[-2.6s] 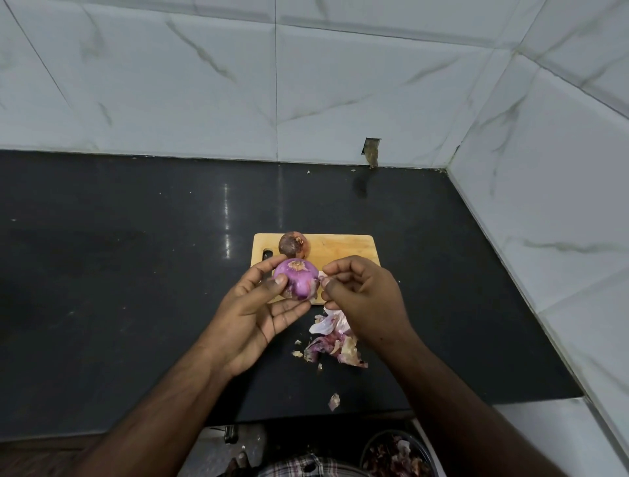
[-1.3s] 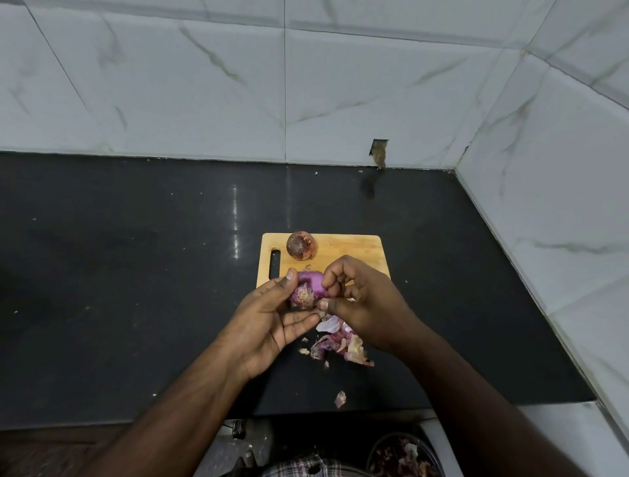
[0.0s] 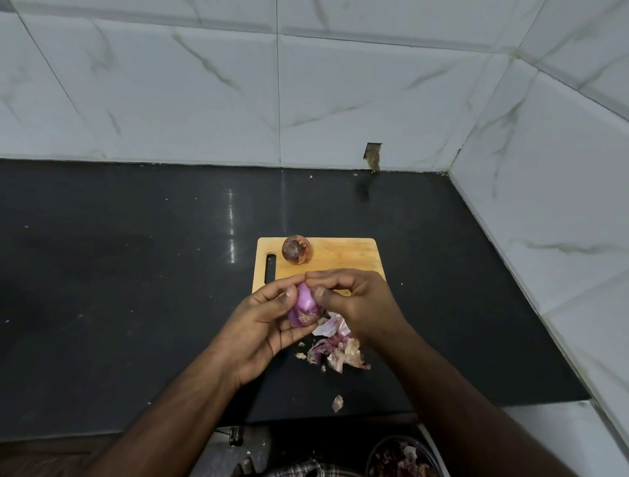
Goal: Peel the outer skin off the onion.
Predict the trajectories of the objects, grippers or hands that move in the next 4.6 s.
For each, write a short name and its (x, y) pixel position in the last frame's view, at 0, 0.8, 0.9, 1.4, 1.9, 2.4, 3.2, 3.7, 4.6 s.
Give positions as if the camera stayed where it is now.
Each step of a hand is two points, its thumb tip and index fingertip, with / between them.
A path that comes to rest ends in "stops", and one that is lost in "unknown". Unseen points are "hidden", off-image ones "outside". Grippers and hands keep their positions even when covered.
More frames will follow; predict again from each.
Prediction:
left hand: (297, 293)/(310, 280) (290, 286)/(311, 276) (290, 286)/(311, 276) (307, 308)/(315, 277) (309, 318)/(316, 279) (311, 318)/(314, 279) (309, 311)/(317, 281) (312, 307)/(319, 281) (295, 276)/(314, 278)
right hand: (316, 291)/(308, 282) (331, 288)/(323, 273) (326, 289)/(321, 269) (313, 304)/(308, 280) (311, 321)/(312, 305) (314, 324)/(316, 312) (320, 315)/(320, 298) (322, 313)/(326, 294) (325, 311)/(321, 287)

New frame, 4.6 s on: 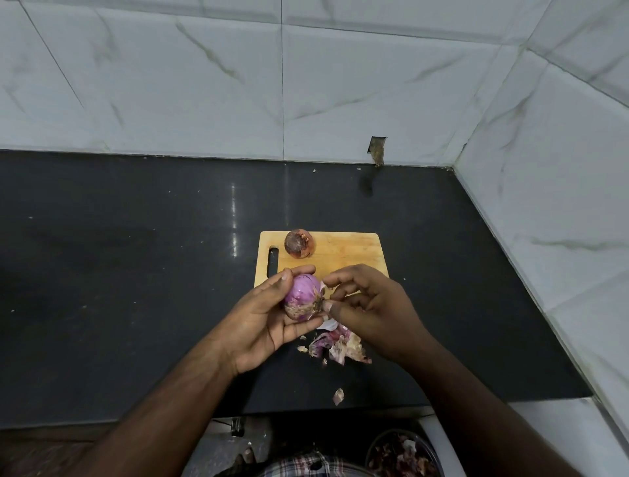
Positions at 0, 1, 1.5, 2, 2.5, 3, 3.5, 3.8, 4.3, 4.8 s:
purple onion: (304, 297) (306, 284) (306, 287) (304, 293) (309, 294) (311, 297) (310, 300) (311, 303) (319, 305) (323, 311)
left hand: (297, 269)/(317, 272) (302, 275)/(315, 278) (304, 278)/(313, 279) (300, 276)/(314, 288) (306, 276)/(317, 288) (304, 271)/(328, 297) (304, 270)/(333, 315) (299, 267)/(334, 318) (312, 266)/(333, 300) (320, 274)/(329, 300)
right hand: (327, 304)/(323, 280) (306, 287)/(320, 271) (324, 289)/(329, 270) (340, 283)/(336, 290) (330, 292)/(333, 274) (321, 293)/(324, 277) (323, 294)/(323, 284) (316, 301)/(316, 274) (328, 283)/(319, 289) (326, 285)/(320, 292)

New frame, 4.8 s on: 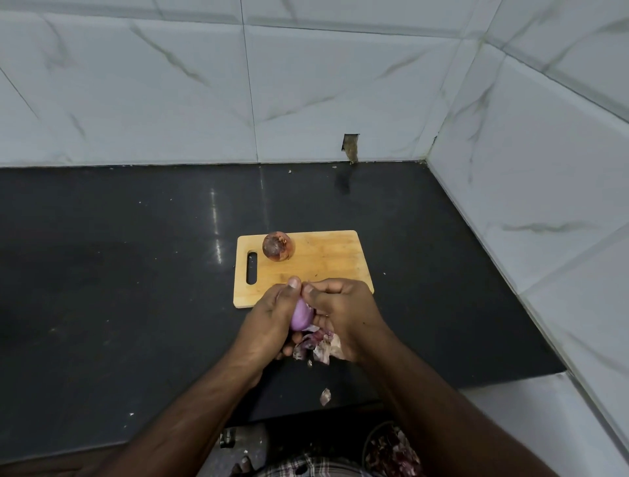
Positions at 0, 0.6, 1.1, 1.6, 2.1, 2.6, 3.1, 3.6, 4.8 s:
purple onion: (302, 313) (293, 304) (299, 303) (298, 306) (299, 307) (303, 303) (313, 298) (321, 303) (331, 302)
left hand: (296, 276)/(307, 301) (315, 285)/(311, 286) (326, 323)/(303, 285) (319, 329)/(309, 284) (320, 333)/(310, 269) (315, 331)/(308, 281) (327, 324)/(317, 277) (331, 311)/(320, 289) (330, 293)/(334, 299)
right hand: (304, 287)/(298, 294) (311, 287)/(303, 291) (316, 276)/(301, 284) (319, 277)/(306, 285) (306, 292)/(298, 283) (310, 288)/(302, 283) (317, 248)/(312, 284) (336, 223)/(327, 247) (351, 229)/(325, 246)

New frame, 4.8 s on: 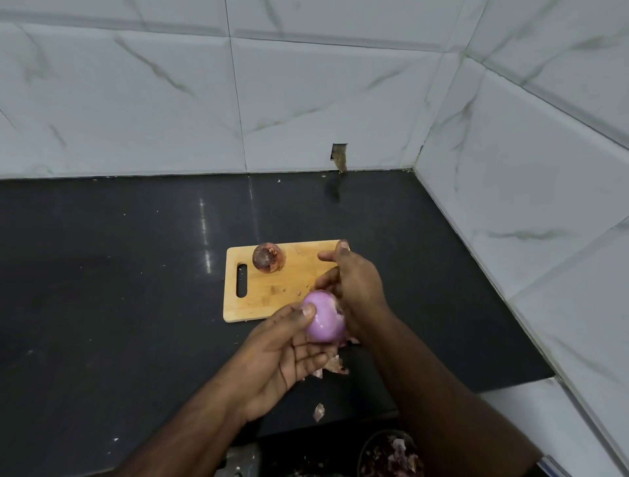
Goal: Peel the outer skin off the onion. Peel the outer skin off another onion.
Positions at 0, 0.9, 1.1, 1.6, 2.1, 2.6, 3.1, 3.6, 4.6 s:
purple onion: (323, 316) (294, 308) (292, 306) (313, 297) (314, 318) (317, 307) (313, 256) (315, 249) (322, 244)
left hand: (322, 307)/(326, 312) (282, 284)/(317, 324) (281, 283)/(312, 321) (269, 317)/(282, 304) (304, 339)/(304, 292) (299, 315)/(302, 305) (264, 310)/(275, 281) (270, 308)/(274, 287) (270, 305)/(274, 288)
right hand: (342, 240)/(316, 257) (327, 294)/(332, 308) (341, 283)/(332, 282) (308, 312)/(311, 271) (308, 331)/(309, 301) (310, 341)/(311, 293) (307, 259)/(307, 253) (303, 260)/(316, 242) (307, 262)/(323, 230)

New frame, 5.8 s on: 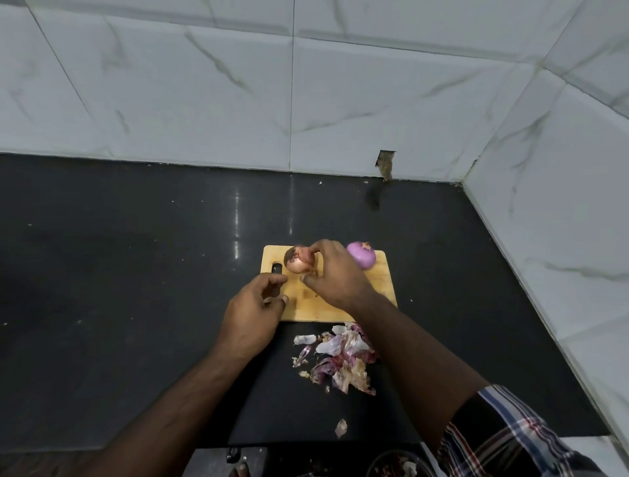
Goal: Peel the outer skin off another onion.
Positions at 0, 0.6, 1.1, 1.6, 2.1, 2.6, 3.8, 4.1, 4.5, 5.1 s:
small brownish onion: (300, 260) (311, 294) (324, 333) (332, 339) (315, 331) (308, 329) (316, 351) (317, 351) (324, 346) (335, 339)
left hand: (286, 297)/(288, 278) (303, 304)/(303, 283) (320, 340)/(328, 309) (325, 343)/(334, 316) (303, 332)/(313, 310) (297, 330)/(310, 310) (311, 337)/(328, 325) (306, 336)/(324, 328) (307, 330)/(327, 330) (328, 366)/(340, 323)
right hand: (305, 275)/(311, 247) (300, 314)/(300, 281) (344, 328)/(337, 317) (353, 330)/(346, 322) (375, 336)/(363, 334) (363, 373)/(336, 345) (317, 353)/(309, 320) (339, 328)/(332, 332) (320, 368)/(320, 313) (340, 355)/(337, 314)

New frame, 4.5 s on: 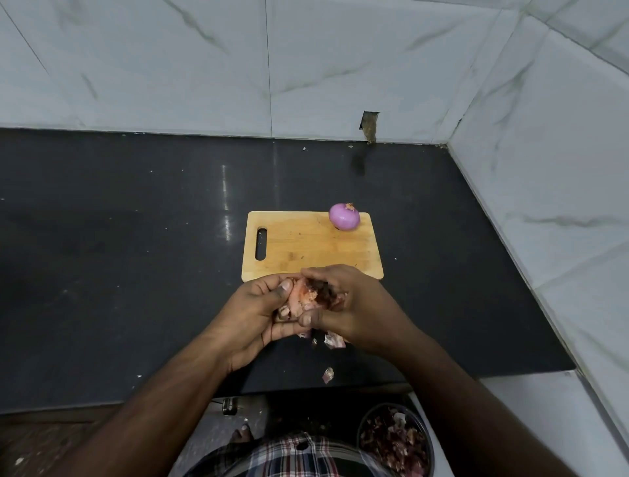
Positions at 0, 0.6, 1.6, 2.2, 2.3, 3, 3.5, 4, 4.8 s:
small brownish onion: (308, 297) (318, 289) (314, 282) (307, 286) (308, 287) (304, 290) (297, 285) (303, 286) (300, 281)
left hand: (291, 285)/(310, 284) (312, 316)/(322, 276) (323, 305)/(318, 264) (307, 306)/(315, 275) (308, 301)/(316, 276) (299, 295)/(312, 284) (290, 276)/(305, 280) (301, 275)/(309, 279) (297, 272)/(306, 278)
right hand: (304, 317)/(303, 268) (323, 305)/(319, 267) (335, 280)/(334, 277) (341, 290)/(335, 266) (326, 300)/(321, 257) (336, 289)/(330, 284) (357, 278)/(344, 273) (297, 304)/(302, 276) (323, 294)/(323, 296)

